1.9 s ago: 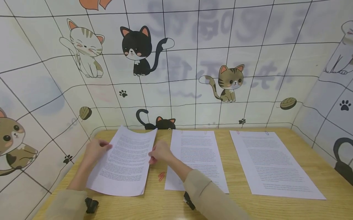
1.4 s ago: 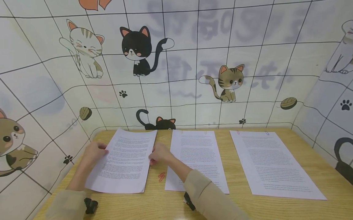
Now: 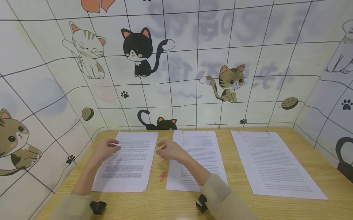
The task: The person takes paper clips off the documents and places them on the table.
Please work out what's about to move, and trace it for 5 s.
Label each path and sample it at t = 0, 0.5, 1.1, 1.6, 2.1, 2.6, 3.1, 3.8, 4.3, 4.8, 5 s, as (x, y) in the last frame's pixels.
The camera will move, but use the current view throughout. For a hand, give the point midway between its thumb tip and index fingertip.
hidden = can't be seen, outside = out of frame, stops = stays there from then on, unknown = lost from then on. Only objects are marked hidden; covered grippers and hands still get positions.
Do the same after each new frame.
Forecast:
yellow paper clip: (207, 133) (207, 133) (207, 133) (207, 133) (207, 133) (207, 133) (207, 133) (207, 133) (208, 132) (207, 128) (206, 126)
left hand: (121, 146) (135, 145) (149, 146) (157, 147) (163, 148) (168, 149) (173, 149) (174, 150) (176, 150) stops
right hand: (159, 150) (166, 144) (180, 140) (193, 138) (207, 138) (219, 141) (222, 146) stops

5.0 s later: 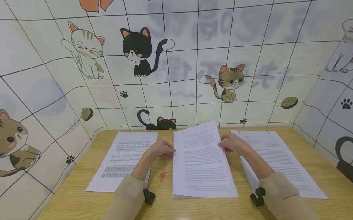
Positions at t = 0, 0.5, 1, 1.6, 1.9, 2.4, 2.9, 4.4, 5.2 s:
yellow paper clip: (182, 132) (183, 124) (182, 120) (183, 116) (182, 115) (180, 115) (181, 115) (175, 131) (174, 135)
yellow paper clip: (206, 125) (210, 120) (211, 116) (212, 115) (213, 113) (215, 113) (218, 115) (212, 121) (211, 123)
left hand: (177, 151) (177, 148) (179, 147) (178, 146) (177, 145) (174, 147) (174, 147) (173, 132) (174, 134)
right hand: (220, 145) (224, 142) (225, 139) (226, 139) (226, 140) (226, 147) (227, 149) (226, 152) (227, 153)

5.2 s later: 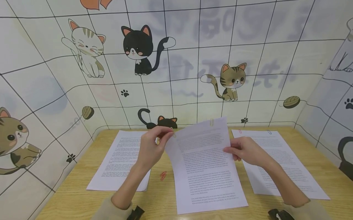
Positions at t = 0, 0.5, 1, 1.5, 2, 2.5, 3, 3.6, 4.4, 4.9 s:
yellow paper clip: (174, 134) (173, 133) (171, 130) (164, 126) (161, 128) (159, 134) (160, 146) (159, 158) (158, 169) (158, 170)
yellow paper clip: (212, 123) (213, 124) (214, 122) (218, 119) stops
left hand: (175, 134) (172, 131) (170, 129) (165, 126) (162, 128) (162, 138) (162, 148) (161, 159) (159, 169) (160, 164)
right hand: (228, 153) (227, 152) (228, 151) (231, 149) stops

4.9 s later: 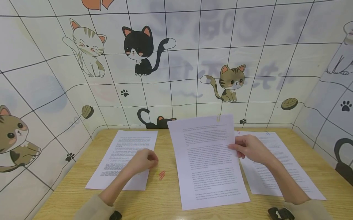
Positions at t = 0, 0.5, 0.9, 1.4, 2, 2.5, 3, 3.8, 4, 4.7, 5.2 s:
yellow paper clip: (218, 118) (217, 119) (217, 119) (216, 119) (215, 121) (214, 121) (213, 123) (213, 125) stops
left hand: (159, 164) (163, 154) (166, 147) (173, 142) (185, 135) (196, 128) (204, 124) (215, 125) stops

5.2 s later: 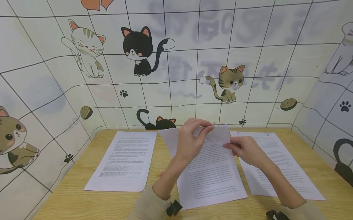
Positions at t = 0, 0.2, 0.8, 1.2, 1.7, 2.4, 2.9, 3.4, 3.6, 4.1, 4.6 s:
yellow paper clip: (213, 126) (213, 126) (213, 123) (209, 121) (198, 124) (185, 132) (174, 140) (167, 148) (165, 152) (158, 163) (155, 170)
left hand: (215, 127) (215, 127) (213, 125) (210, 122) (200, 125) (186, 134) (176, 142) (169, 150) (166, 153) (160, 162) (157, 169)

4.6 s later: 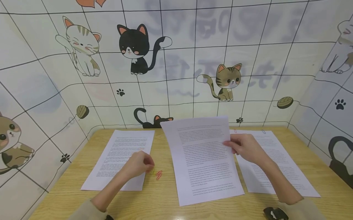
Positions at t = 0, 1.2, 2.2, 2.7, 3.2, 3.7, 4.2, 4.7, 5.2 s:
printed white paper document: (203, 158) (203, 158) (200, 154) (199, 148) (197, 146) (194, 150) (193, 154) (193, 158) (193, 158)
left hand: (154, 168) (158, 158) (173, 146) (173, 147) (172, 143) (171, 145) (171, 148) (171, 151) (170, 152)
right hand: (227, 145) (226, 143) (226, 143) (226, 141) (226, 141) (221, 144) (218, 147) (218, 151) (218, 151)

